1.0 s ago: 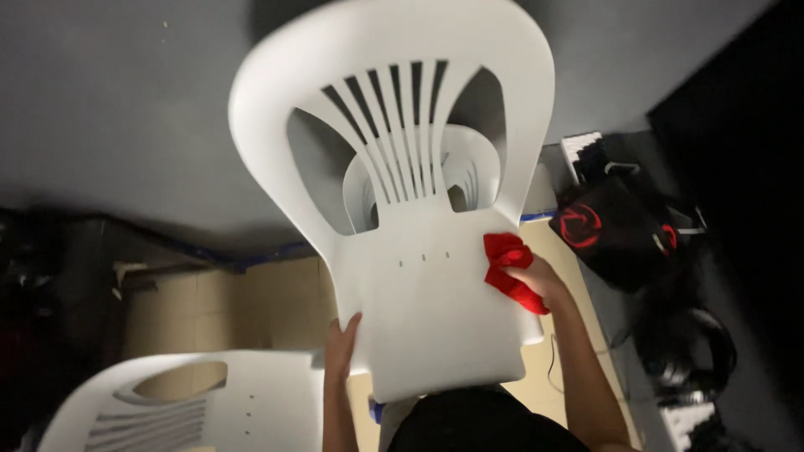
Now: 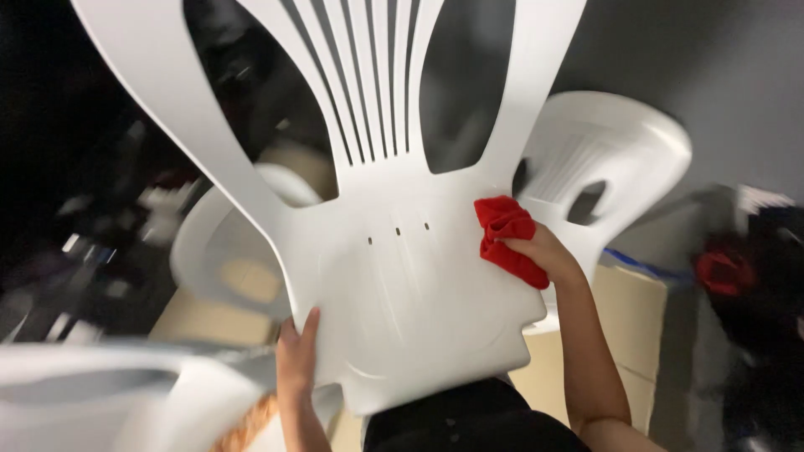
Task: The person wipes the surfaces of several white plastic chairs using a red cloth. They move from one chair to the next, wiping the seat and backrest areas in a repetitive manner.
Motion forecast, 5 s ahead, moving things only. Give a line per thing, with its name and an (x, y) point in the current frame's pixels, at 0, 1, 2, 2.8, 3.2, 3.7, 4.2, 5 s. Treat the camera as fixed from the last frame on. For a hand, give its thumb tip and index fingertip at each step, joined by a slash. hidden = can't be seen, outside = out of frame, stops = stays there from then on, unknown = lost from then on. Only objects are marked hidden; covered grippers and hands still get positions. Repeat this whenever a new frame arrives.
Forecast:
white plastic chair: (396, 213) (225, 223) (237, 235) stops
red cloth: (507, 239) (283, 176) (279, 205) (435, 225) (438, 206) (422, 200) (446, 182) (489, 238)
left hand: (315, 312)/(304, 315) (229, 306)/(234, 315) (275, 214)/(275, 215) (428, 244)/(431, 217) (417, 213)/(410, 204) (403, 209)/(400, 206) (431, 230)/(419, 210) (454, 227)/(448, 211)
right hand: (502, 240)/(500, 230) (281, 184)/(275, 171) (273, 195)/(278, 190) (456, 237)/(443, 229) (437, 214)/(440, 195) (408, 216)/(419, 190) (429, 203)/(439, 179) (479, 261)/(479, 235)

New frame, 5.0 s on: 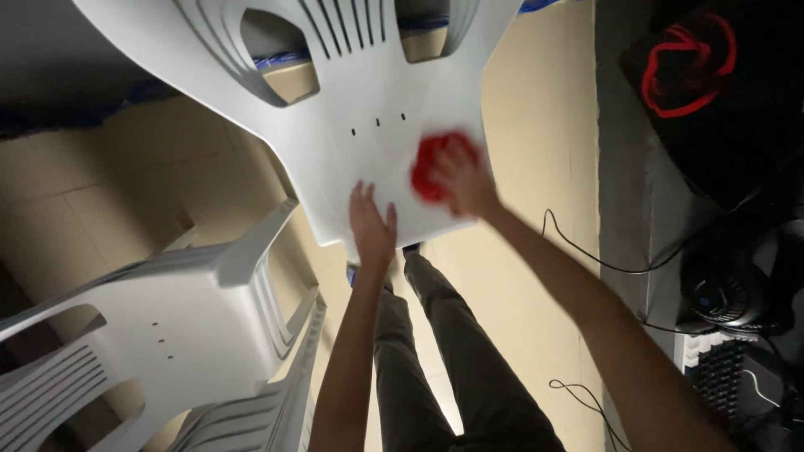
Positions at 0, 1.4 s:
red cloth: (443, 167) (175, 120)
left hand: (387, 201)/(365, 182) (120, 150)/(101, 122)
right hand: (446, 208)/(428, 170) (155, 138)/(178, 102)

